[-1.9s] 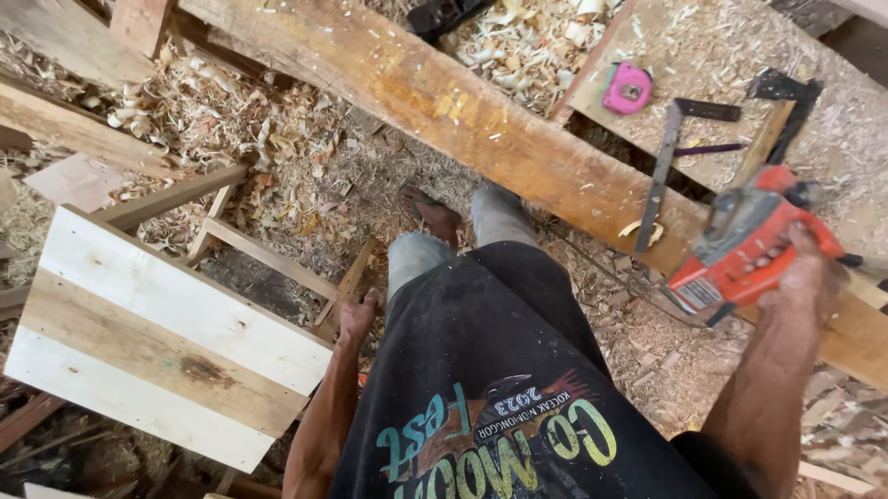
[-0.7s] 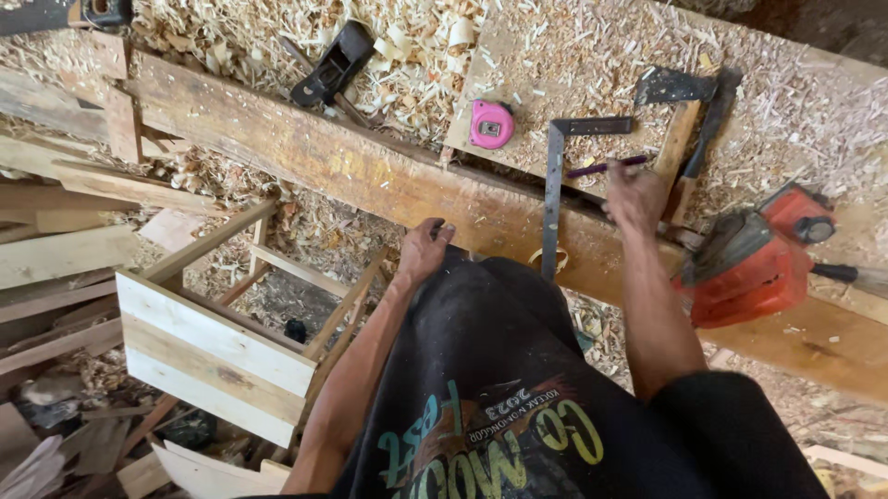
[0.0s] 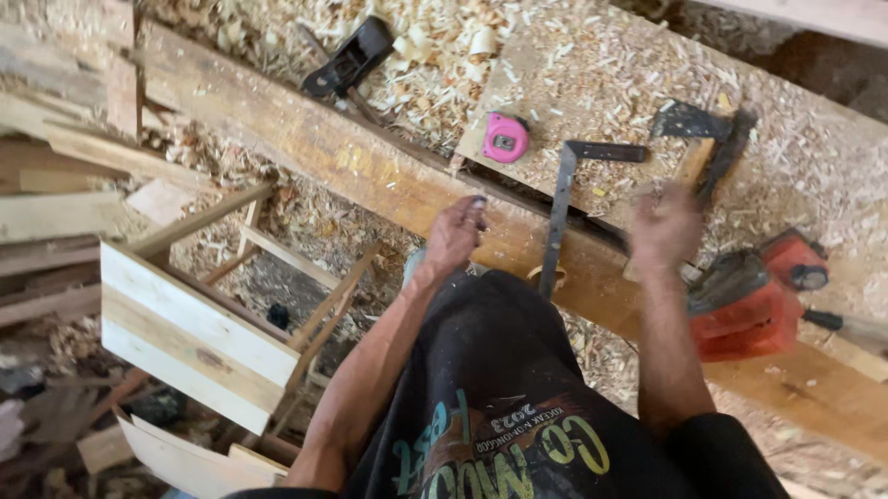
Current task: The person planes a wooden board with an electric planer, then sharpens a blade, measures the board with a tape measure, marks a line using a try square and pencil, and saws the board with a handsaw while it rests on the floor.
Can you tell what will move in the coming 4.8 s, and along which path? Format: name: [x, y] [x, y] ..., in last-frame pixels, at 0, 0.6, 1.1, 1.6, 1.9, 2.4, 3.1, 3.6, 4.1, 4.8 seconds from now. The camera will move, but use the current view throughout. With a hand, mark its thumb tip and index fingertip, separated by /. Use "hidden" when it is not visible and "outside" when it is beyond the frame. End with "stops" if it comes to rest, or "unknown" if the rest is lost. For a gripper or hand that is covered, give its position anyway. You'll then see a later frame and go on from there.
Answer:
purple carpenter pencil: [503, 227] [384, 257] [309, 278] [277, 283] [285, 288] [288, 293] [290, 277] [287, 267] [283, 266] [306, 262]
wooden-handled chisel: [721, 162] [718, 198] [563, 97] [270, 219] [294, 261] [317, 260] [263, 199] [323, 241] [322, 226] [256, 172]
left hand: [479, 209]/[484, 202] [387, 254]/[393, 252] [302, 272]/[304, 261] [277, 282]/[274, 265] [288, 288]/[284, 276] [295, 288]/[278, 283] [297, 276]/[288, 265] [295, 262]/[280, 252] [284, 269]/[272, 254] [301, 260]/[291, 247]
right hand: [637, 195]/[649, 193] [686, 188]/[726, 213] [537, 96]/[545, 73] [251, 229]/[251, 219] [279, 270]/[277, 264] [309, 268]/[288, 260] [240, 211]/[211, 199] [305, 249]/[284, 241] [307, 233]/[285, 225] [238, 183]/[207, 170]

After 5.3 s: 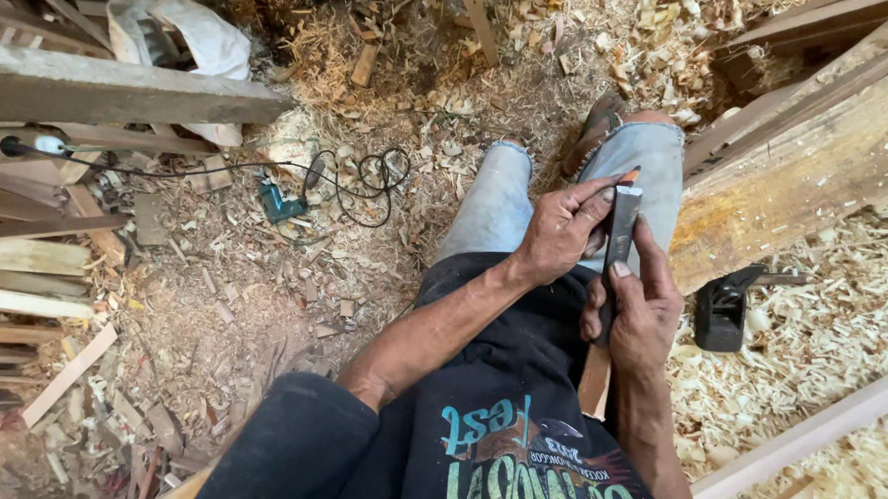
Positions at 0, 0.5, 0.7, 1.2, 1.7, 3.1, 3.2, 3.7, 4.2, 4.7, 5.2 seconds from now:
purple carpenter pencil: [613, 191] [591, 207] [616, 201] [621, 196] [597, 199] [611, 198] [614, 195] [607, 205] [629, 250] [614, 201] [606, 224]
wooden-handled chisel: [610, 295] [795, 300] [662, 300] [610, 299] [653, 292] [607, 299] [609, 295] [651, 299] [670, 268] [611, 298] [692, 286]
left hand: [610, 198]/[633, 179] [597, 209]/[616, 191] [613, 196]/[633, 181] [615, 208]/[637, 200] [598, 181]/[623, 168] [604, 206]/[627, 189] [607, 209]/[630, 194] [608, 191]/[629, 173] [627, 243]/[647, 234] [613, 209]/[632, 188] [620, 237]/[632, 218]
right hand: [622, 272]/[643, 223] [817, 262]/[857, 220] [683, 280]/[708, 237] [621, 271]/[638, 225] [669, 269]/[696, 228] [615, 271]/[631, 226] [618, 263]/[634, 219] [665, 274]/[695, 228] [689, 235]/[722, 193] [620, 267]/[636, 221] [711, 245]/[743, 207]

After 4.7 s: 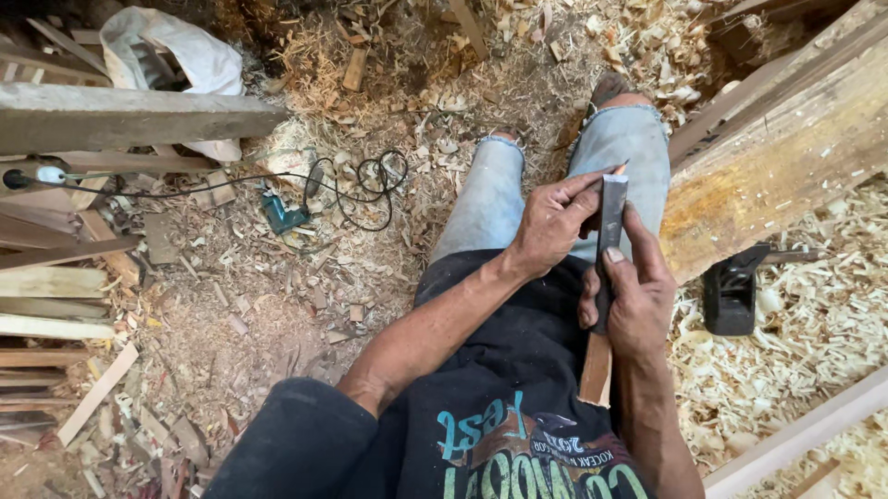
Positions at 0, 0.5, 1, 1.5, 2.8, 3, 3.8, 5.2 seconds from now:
purple carpenter pencil: [602, 187] [596, 211] [601, 205] [602, 196] [595, 191] [619, 205] [673, 303] hidden
wooden-handled chisel: [605, 287] [687, 269] [616, 288] [613, 286] [749, 365] [736, 394] [710, 373] hidden
left hand: [602, 196]/[621, 173] [610, 224]/[622, 203] [616, 219]/[626, 204] [611, 199]/[621, 185] [591, 162]/[605, 142] [618, 183]/[633, 160] [669, 324]/[686, 300] [707, 283]/[706, 283]
right hand: [611, 254]/[626, 206] [704, 226]/[736, 184] [641, 241]/[664, 200] [618, 258]/[636, 215] [759, 355]/[764, 349] [734, 384]/[756, 376] [691, 363]/[688, 364] [634, 346]/[644, 341]

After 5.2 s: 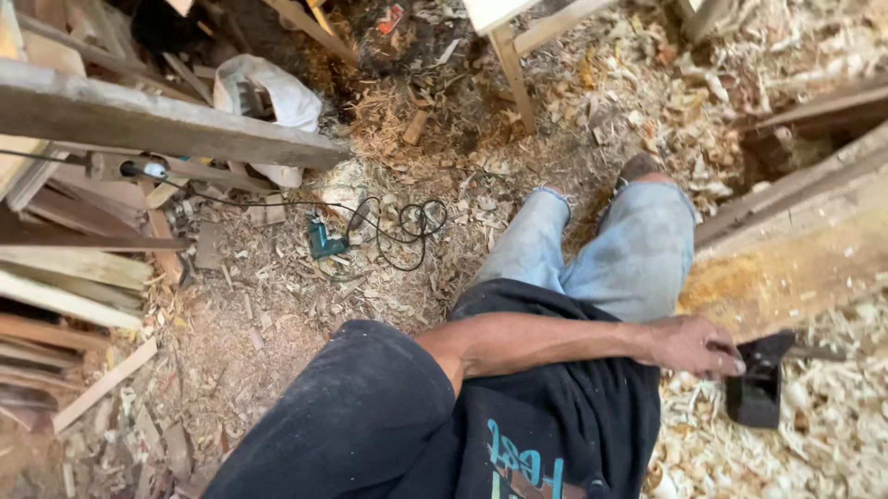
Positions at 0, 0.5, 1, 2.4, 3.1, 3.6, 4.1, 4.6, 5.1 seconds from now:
purple carpenter pencil: hidden hidden hidden [602, 16] [532, 42] [538, 23] outside outside hidden
pink and teal tape measure: hidden hidden hidden [474, 87] [481, 129] [515, 50] outside [485, 13] [463, 35]
left hand: [733, 368]/[732, 368] [728, 372]/[736, 373] [696, 342]/[707, 350] [457, 56]/[477, 67] [455, 101]/[475, 105] [503, 19]/[507, 39] [558, 15]/[543, 35] [499, 49]/[487, 68] [475, 56]/[467, 71]

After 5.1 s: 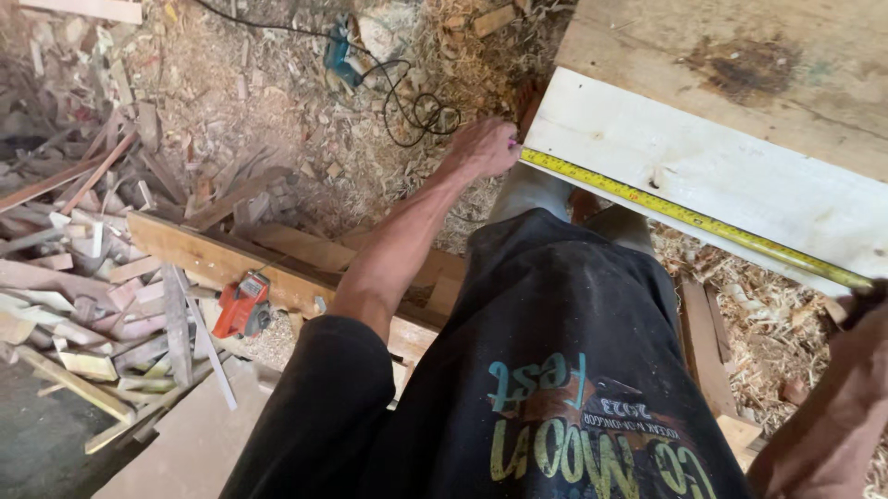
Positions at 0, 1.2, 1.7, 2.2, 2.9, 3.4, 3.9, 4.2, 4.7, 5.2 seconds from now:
purple carpenter pencil: hidden [567, 154] [569, 156] [579, 145] [714, 182] [709, 106] [751, 10] [736, 15] outside outside
pink and teal tape measure: [511, 147] [516, 157] [517, 158] [512, 155] outside outside outside outside outside outside
left hand: [518, 148]/[508, 144] [515, 154]/[515, 156] [514, 154]/[516, 157] [516, 151]/[511, 152] outside outside outside outside outside outside
right hand: [853, 298]/[855, 287] [545, 153]/[547, 149] [546, 149]/[551, 150] [558, 140]/[562, 145] [702, 157]/[702, 165] [695, 77]/[693, 89] outside outside outside outside

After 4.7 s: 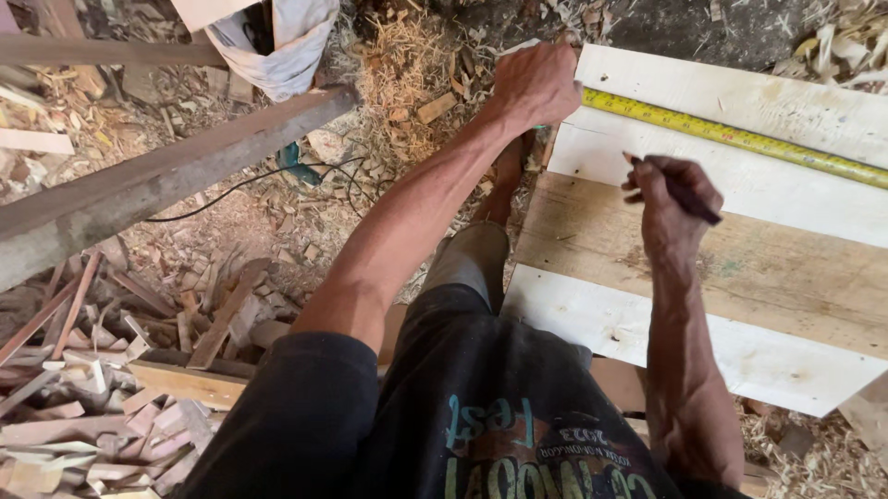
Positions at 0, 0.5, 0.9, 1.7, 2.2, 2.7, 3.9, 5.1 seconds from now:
purple carpenter pencil: [674, 189] [669, 117] [671, 132] [648, 76] [645, 75] [640, 215] [564, 352] hidden
pink and teal tape measure: [566, 96] [569, 108] [546, 104] [552, 104] [551, 104] [534, 100] [508, 332] [671, 418]
left hand: [559, 82]/[554, 87] [557, 97]/[553, 103] [561, 84]/[551, 88] [563, 80]/[565, 82] [565, 80]/[571, 77] [556, 83]/[547, 89] [533, 345]/[522, 334] [674, 405]/[667, 400]
right hand: [650, 163]/[649, 160] [640, 94]/[642, 93] [641, 109]/[644, 107] [608, 73]/[616, 70] [603, 67]/[617, 72] [644, 187]/[606, 199] [554, 339]/[537, 342] [652, 429]/[686, 395]

